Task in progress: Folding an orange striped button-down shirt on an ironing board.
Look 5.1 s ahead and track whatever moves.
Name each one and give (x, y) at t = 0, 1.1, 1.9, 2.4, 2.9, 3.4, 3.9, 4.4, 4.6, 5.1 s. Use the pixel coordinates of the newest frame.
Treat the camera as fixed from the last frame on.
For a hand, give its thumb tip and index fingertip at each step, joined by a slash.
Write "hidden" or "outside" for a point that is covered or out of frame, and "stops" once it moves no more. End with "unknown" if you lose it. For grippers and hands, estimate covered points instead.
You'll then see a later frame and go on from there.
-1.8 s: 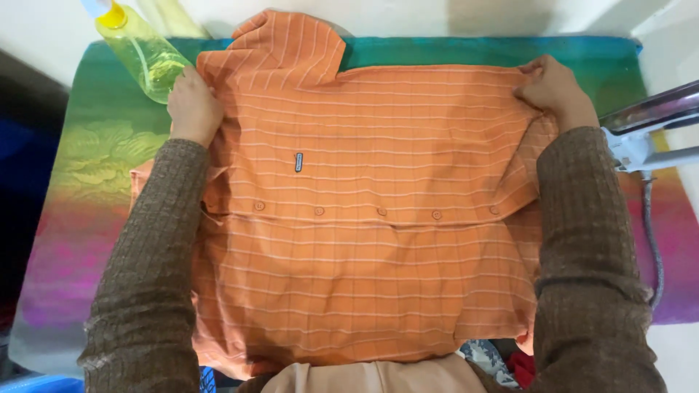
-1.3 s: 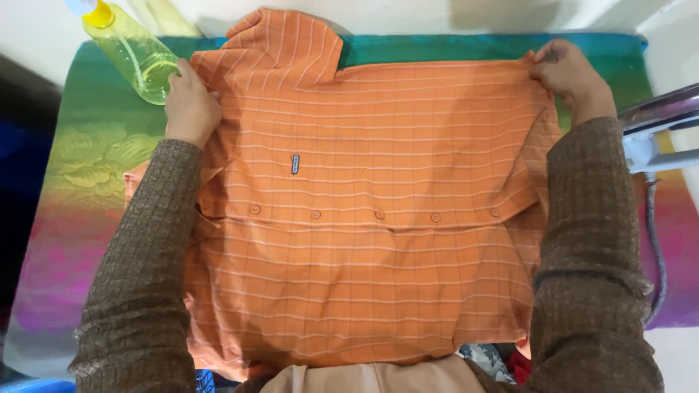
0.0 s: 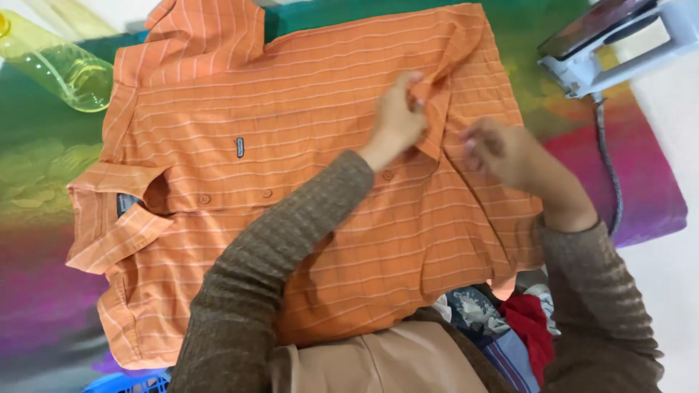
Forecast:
left hand: (416, 106)/(420, 71) (449, 143)/(433, 83) (441, 127)/(433, 89) (430, 116)/(435, 88) (438, 117)/(429, 123) (447, 117)/(433, 123) (510, 144)/(511, 137) (324, 76)/(313, 58) (279, 74)/(268, 47) (436, 175)/(441, 147)
right hand: (472, 148)/(461, 144) (515, 140)/(516, 134) (529, 187)/(534, 175) (538, 122)/(548, 138) (499, 21)/(510, 30) (467, 25)/(493, 39) outside (443, 125)/(433, 111) (491, 130)/(486, 113) (506, 128)/(523, 137)

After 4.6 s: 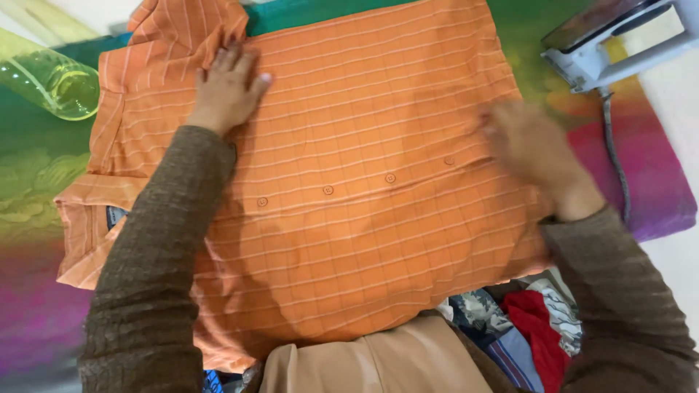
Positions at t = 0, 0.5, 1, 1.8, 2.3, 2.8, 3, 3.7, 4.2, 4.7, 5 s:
orange striped button-down shirt: (317, 189) (306, 186) (317, 187) (323, 185) (328, 180) (328, 181) (327, 183) (339, 180) (341, 177) (345, 179) (339, 180)
left hand: (269, 78)/(255, 50) (434, 181)/(438, 152) (471, 158)/(478, 136) (505, 137)/(501, 126) (512, 156)/(510, 144) (510, 141)/(511, 140) (506, 160)/(510, 146) (293, 122)/(280, 102) (122, 131)/(103, 139) (127, 152)/(108, 172) (99, 171)/(73, 179)
right hand: (489, 133)/(483, 115) (504, 130)/(522, 139) (533, 146)/(527, 141) (533, 145)/(540, 157) (553, 225)/(547, 232) (546, 264)/(544, 271) (545, 251)/(548, 264) (551, 152)/(562, 161) (504, 96)/(526, 111) (474, 92)/(491, 67) (419, 124)/(431, 97)

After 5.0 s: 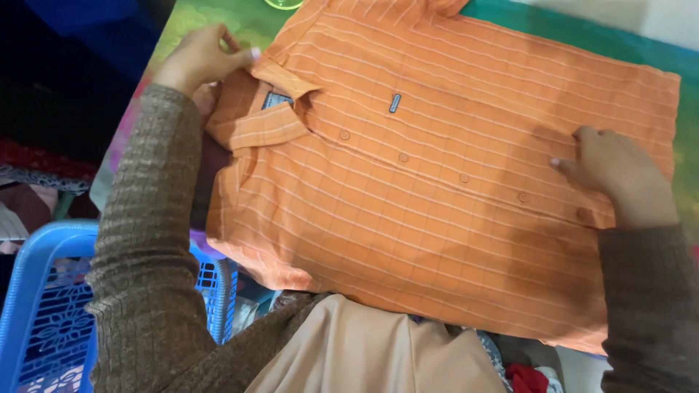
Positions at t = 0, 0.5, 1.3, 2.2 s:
left hand: (253, 64)/(228, 60) (236, 87)/(219, 88) (240, 93)/(222, 67) (342, 34)/(329, 24)
right hand: (556, 161)/(582, 141) (334, 140)/(321, 108) (321, 142)/(309, 109) (320, 143)/(308, 121)

